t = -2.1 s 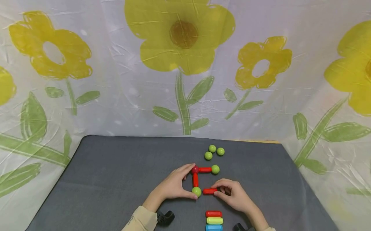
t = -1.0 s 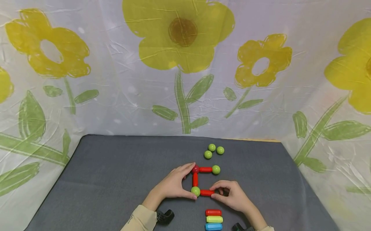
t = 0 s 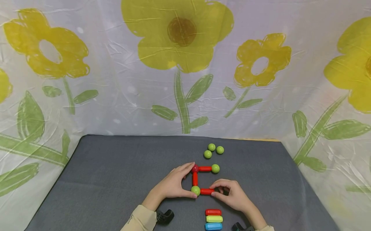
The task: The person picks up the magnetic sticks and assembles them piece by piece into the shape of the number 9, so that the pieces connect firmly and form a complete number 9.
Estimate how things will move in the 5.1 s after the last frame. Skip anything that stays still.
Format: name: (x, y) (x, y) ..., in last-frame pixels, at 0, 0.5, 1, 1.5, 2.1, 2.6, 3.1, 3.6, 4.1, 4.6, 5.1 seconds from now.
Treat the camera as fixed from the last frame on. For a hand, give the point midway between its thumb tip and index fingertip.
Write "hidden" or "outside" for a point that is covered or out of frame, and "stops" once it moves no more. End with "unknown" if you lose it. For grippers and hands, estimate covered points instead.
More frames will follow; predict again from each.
red magnetic stick: (213, 212) (213, 212) (213, 212) (213, 212) (213, 212) (213, 209) (218, 190) (224, 177) (225, 176) (221, 178) (218, 180)
right hand: (205, 189) (206, 188) (211, 190) (212, 205) (212, 208) (212, 206) (217, 189) (222, 177) (222, 176) (218, 181) (214, 184)

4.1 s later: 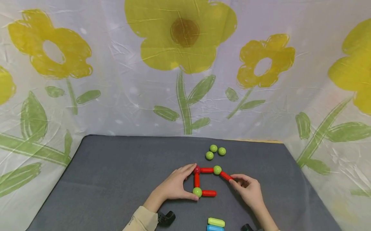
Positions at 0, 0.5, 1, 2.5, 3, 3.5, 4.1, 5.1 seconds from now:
red magnetic stick: (227, 177) (223, 180) (219, 181) stops
green magnetic ball: (222, 151) (222, 151) (222, 151) (222, 151) (222, 151) (222, 151) (222, 151) (228, 180)
right hand: (224, 177) (220, 182) (216, 185) (213, 181) (222, 163) (217, 149) (216, 150) (221, 178)

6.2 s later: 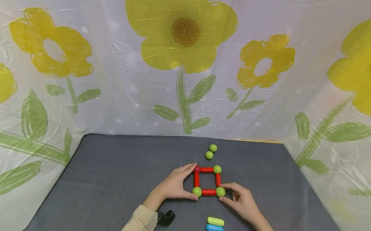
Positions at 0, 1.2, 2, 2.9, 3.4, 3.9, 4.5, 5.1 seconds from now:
right hand: (214, 191) (219, 171) (213, 168) (213, 171) (213, 180) (213, 181) (212, 179) (218, 174)

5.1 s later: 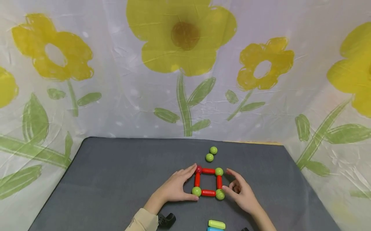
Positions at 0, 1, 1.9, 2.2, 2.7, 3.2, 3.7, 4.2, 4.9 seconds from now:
lime green magnetic stick: (217, 225) (217, 225) (217, 224) (218, 221) (224, 211) (232, 203) (231, 203) (224, 208) (222, 208)
right hand: (219, 177) (216, 218) (216, 221) (216, 219) (222, 210) (230, 204) (228, 205) (222, 209) (219, 212)

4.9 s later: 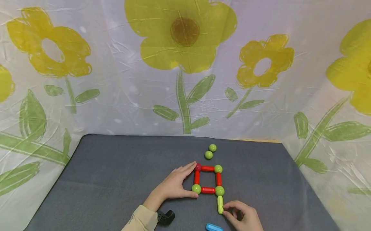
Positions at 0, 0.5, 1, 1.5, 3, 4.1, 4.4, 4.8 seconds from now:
green magnetic ball: (209, 155) (209, 155) (209, 155) (209, 155) (208, 155) (229, 195) (229, 215) (227, 221)
right hand: (217, 209) (220, 190) (214, 177) (213, 177) (203, 153) (223, 193) (223, 212) (222, 217)

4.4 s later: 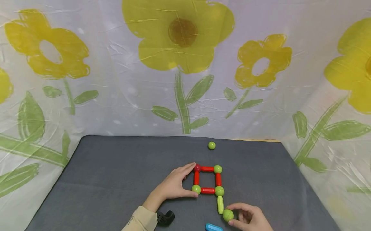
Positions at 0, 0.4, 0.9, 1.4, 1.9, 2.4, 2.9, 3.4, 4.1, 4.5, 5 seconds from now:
left hand: (193, 176) (193, 176) (193, 176) (194, 174) (219, 194) (221, 207) (217, 206) (219, 205) (201, 174) (194, 175) (194, 176)
right hand: (223, 212) (221, 217) (219, 216) (220, 217) (220, 216) (220, 215) (220, 215) (220, 215) (220, 216) (220, 215) (220, 186)

